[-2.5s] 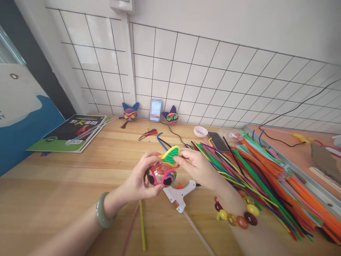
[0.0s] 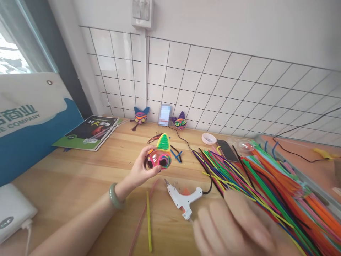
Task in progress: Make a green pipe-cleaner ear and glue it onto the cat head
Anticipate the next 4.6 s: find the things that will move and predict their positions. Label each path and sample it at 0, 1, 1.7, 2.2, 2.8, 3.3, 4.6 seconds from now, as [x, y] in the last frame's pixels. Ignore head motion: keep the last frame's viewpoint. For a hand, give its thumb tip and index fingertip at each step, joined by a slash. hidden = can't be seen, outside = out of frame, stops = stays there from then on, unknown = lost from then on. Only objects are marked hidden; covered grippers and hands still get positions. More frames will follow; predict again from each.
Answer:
colorful cat head with green and yellow ear: [159, 156] [166, 169] [166, 169] [167, 170] [167, 170] [167, 171] [175, 159]
left hand: [161, 166]/[156, 149] [166, 182]/[166, 160] [166, 182]/[167, 161] [167, 182]/[168, 161] [168, 183]/[169, 161] [168, 185]/[170, 161] [159, 160]/[159, 162]

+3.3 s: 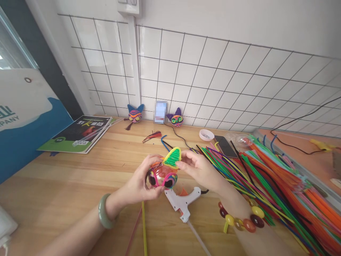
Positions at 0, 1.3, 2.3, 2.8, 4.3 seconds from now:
colorful cat head with green and yellow ear: [163, 174] [171, 159] [164, 176] [162, 163] [161, 163]
left hand: [164, 188]/[165, 162] [154, 161]/[153, 163] [157, 164]/[156, 154] [162, 168]/[158, 150] [158, 166]/[160, 152]
right hand: [177, 163]/[173, 159] [172, 172]/[172, 149] [175, 182]/[163, 167] [167, 170]/[164, 155] [174, 162]/[171, 163]

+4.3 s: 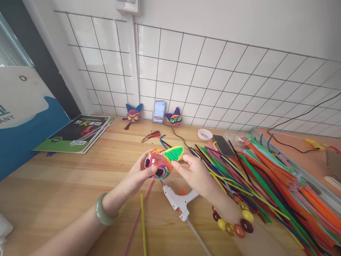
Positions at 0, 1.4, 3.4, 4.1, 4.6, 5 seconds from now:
colorful cat head with green and yellow ear: [160, 163] [143, 148] [162, 173] [167, 167] [184, 150] [183, 151]
left hand: [158, 165]/[159, 151] [144, 151]/[138, 142] [146, 163]/[161, 157] [144, 155]/[165, 155] [140, 148]/[148, 146] [146, 153]/[149, 149]
right hand: [174, 162]/[170, 162] [181, 169]/[177, 165] [171, 179]/[160, 162] [180, 173]/[166, 162] [187, 154]/[186, 146] unknown

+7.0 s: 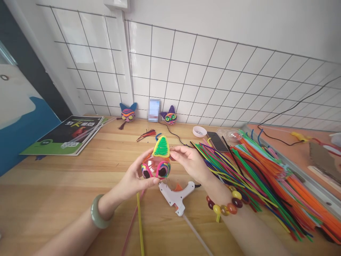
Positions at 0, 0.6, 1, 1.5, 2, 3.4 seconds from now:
colorful cat head with green and yellow ear: [157, 165] [157, 166] [158, 168] [158, 168] [160, 173] [158, 169]
left hand: [158, 179]/[154, 149] [158, 181]/[155, 153] [158, 183]/[156, 154] [158, 183]/[156, 154] [163, 190]/[163, 157] [160, 184]/[158, 154]
right hand: [172, 153]/[166, 151] [170, 156]/[166, 156] [169, 156]/[166, 156] [169, 157]/[164, 156] [170, 159]/[172, 140] [170, 159]/[165, 159]

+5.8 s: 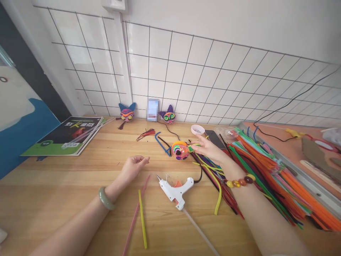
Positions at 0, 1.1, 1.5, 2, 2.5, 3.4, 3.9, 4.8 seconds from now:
green pipe cleaner: hidden hidden [206, 146] [215, 143] [232, 131] [188, 152] [200, 159] [184, 154]
left hand: [150, 158]/[148, 165] [151, 159]/[148, 163] [151, 159]/[149, 163] [151, 160]/[149, 163] [151, 159]/[149, 163] [159, 169]/[160, 173] [158, 166]/[157, 172] [160, 170]/[162, 175]
right hand: [194, 147]/[195, 134] [212, 159]/[210, 160] [207, 156]/[207, 159] [214, 148]/[215, 148] [230, 132]/[231, 131] [184, 157]/[178, 157] [173, 160]/[170, 162] [175, 161]/[169, 160]

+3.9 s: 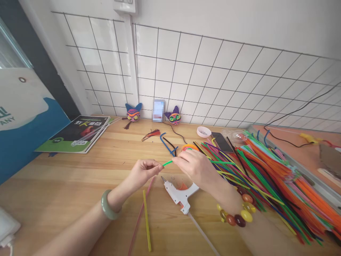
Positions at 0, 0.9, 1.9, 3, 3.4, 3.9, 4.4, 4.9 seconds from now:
colorful cat head with green and yellow ear: [189, 149] [189, 149] [187, 153] [175, 146] [171, 147] [155, 163] stops
green pipe cleaner: [207, 161] [190, 156] [161, 138] [155, 137] [152, 139] [151, 133] stops
left hand: [164, 167]/[162, 173] [166, 172]/[167, 177] [150, 154]/[151, 158] [147, 152]/[149, 155] [148, 153]/[147, 157] [154, 155]/[159, 151] [155, 156]/[159, 151] [155, 156]/[159, 157]
right hand: [179, 162]/[175, 163] [181, 162]/[175, 162] [202, 159]/[197, 152] [177, 150]/[175, 141] [172, 150]/[170, 140] [155, 166]/[155, 147] [158, 154]/[155, 148] [158, 152]/[157, 154]

